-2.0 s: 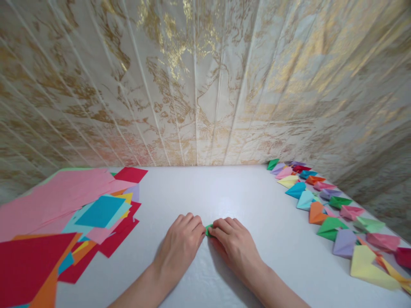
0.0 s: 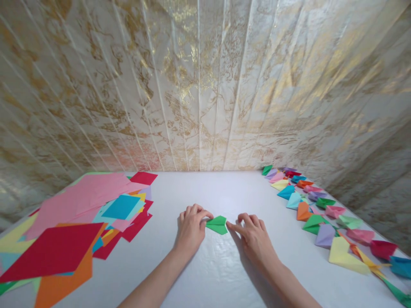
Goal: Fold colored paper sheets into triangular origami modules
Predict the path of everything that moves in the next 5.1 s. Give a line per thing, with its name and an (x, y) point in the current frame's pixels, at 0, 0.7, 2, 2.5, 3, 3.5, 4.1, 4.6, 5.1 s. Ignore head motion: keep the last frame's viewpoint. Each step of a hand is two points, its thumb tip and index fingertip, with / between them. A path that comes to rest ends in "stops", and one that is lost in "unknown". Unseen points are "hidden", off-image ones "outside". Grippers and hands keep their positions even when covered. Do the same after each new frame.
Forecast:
green folded paper: (217, 225) (212, 229) (205, 229) (207, 230) (212, 232) (205, 232) (207, 235) (207, 247) (203, 238)
left hand: (204, 221)/(210, 218) (203, 218)/(207, 223) (204, 224)/(203, 230) (203, 226)/(202, 231) (192, 231)/(203, 228) (191, 229)/(195, 230) (194, 229)/(196, 236) (193, 246)/(192, 254) (191, 246)/(191, 252)
right hand: (244, 230)/(226, 224) (214, 223)/(210, 223) (206, 226)/(207, 234) (209, 235)/(206, 235) (230, 236)/(218, 233) (212, 232)/(204, 232) (202, 235)/(200, 235) (193, 248)/(196, 253) (223, 242)/(226, 252)

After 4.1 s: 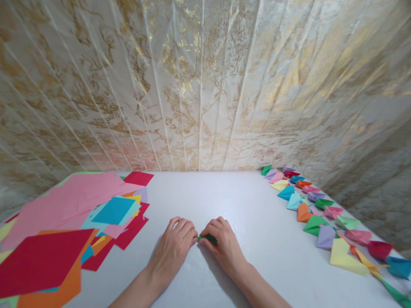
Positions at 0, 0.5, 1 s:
green folded paper: (207, 239) (208, 253) (205, 244)
left hand: (194, 233)/(196, 240) (194, 252)/(193, 261) (192, 254)/(193, 259)
right hand: (202, 238)/(200, 239) (193, 254)/(197, 259) (227, 249)/(230, 258)

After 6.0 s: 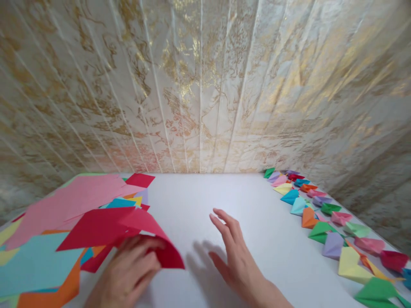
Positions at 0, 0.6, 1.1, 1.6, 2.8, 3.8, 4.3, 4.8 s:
red paper square: (164, 247) (220, 244) (213, 243) (213, 241) (212, 240) (216, 235) (217, 237) (218, 237)
left hand: (147, 256)/(145, 269) (208, 265)/(210, 264) unknown
right hand: (221, 252)/(209, 222) (238, 250)/(232, 254) (218, 231)/(219, 234) (215, 225)/(217, 231) (216, 226)/(217, 231) (222, 241)/(232, 209) (237, 231)/(246, 206) (250, 229)/(242, 205)

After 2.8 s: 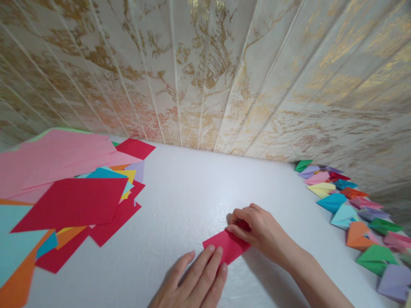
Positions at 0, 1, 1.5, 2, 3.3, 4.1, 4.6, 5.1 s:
red paper square: (226, 245) (233, 242) (232, 241) (235, 244) (230, 217) (237, 222) (234, 221) (229, 217)
left hand: (210, 292)/(224, 268) (210, 283)/(225, 266) (199, 282)/(221, 271) (200, 296)/(214, 271) (217, 247)/(227, 231) (208, 232)/(213, 240) (218, 275)/(221, 252) (219, 277)/(217, 256)
right hand: (231, 225)/(232, 232) (238, 246)/(262, 211) (257, 234)/(276, 207) (279, 239)/(273, 206) (272, 258)/(254, 228) (243, 246)/(230, 245) (233, 248)/(230, 254) (230, 232)/(237, 237)

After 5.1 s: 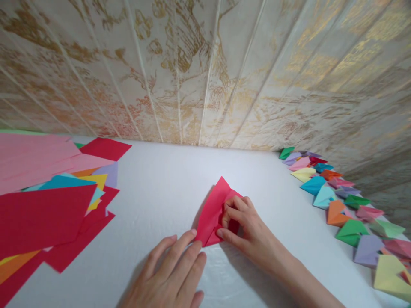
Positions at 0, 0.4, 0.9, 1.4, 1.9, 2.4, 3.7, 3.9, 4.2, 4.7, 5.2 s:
red paper square: (216, 214) (213, 214) (212, 213) (211, 212) (213, 213) (210, 211) (193, 220) stops
left hand: (208, 281)/(206, 258) (206, 283)/(211, 249) (207, 277)/(211, 246) (207, 283)/(214, 248) (208, 283)/(216, 248) (205, 291)/(219, 246) (200, 237)/(199, 250) (199, 237)/(199, 248) (200, 238)/(199, 250) (201, 238)/(199, 249) (206, 241)/(209, 226)
right hand: (219, 229)/(226, 234) (217, 227)/(223, 232) (218, 226)/(224, 232) (219, 225)/(224, 232) (221, 232)/(219, 221) (252, 219)/(246, 213) (237, 254)/(218, 254) (238, 256)/(219, 264) (237, 257)/(214, 260) (233, 259)/(218, 263) (242, 254)/(227, 268)

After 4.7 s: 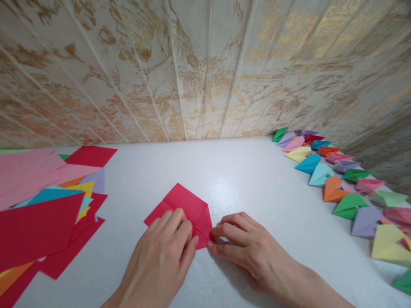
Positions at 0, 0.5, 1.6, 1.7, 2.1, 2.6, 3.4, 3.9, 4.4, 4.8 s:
red paper square: (182, 214) (182, 215) (181, 221) (181, 219) (187, 223) (186, 215) (187, 216) (186, 220) (185, 202) (187, 201)
left hand: (190, 232)/(189, 242) (194, 235)/(198, 219) (171, 241)/(190, 235) (179, 253)/(193, 242) (180, 253)/(188, 254) (170, 241)/(171, 254) (167, 241)/(174, 237) (165, 250)/(175, 243) (187, 236)/(205, 214) (188, 225)/(194, 228)
right hand: (222, 249)/(208, 254) (231, 243)/(216, 257) (231, 248)/(213, 257) (233, 256)/(208, 263) (223, 255)/(195, 250) (202, 228)/(209, 234) (194, 230)/(202, 220) (215, 239)/(183, 212) (205, 219)/(207, 197) (218, 223)/(199, 221)

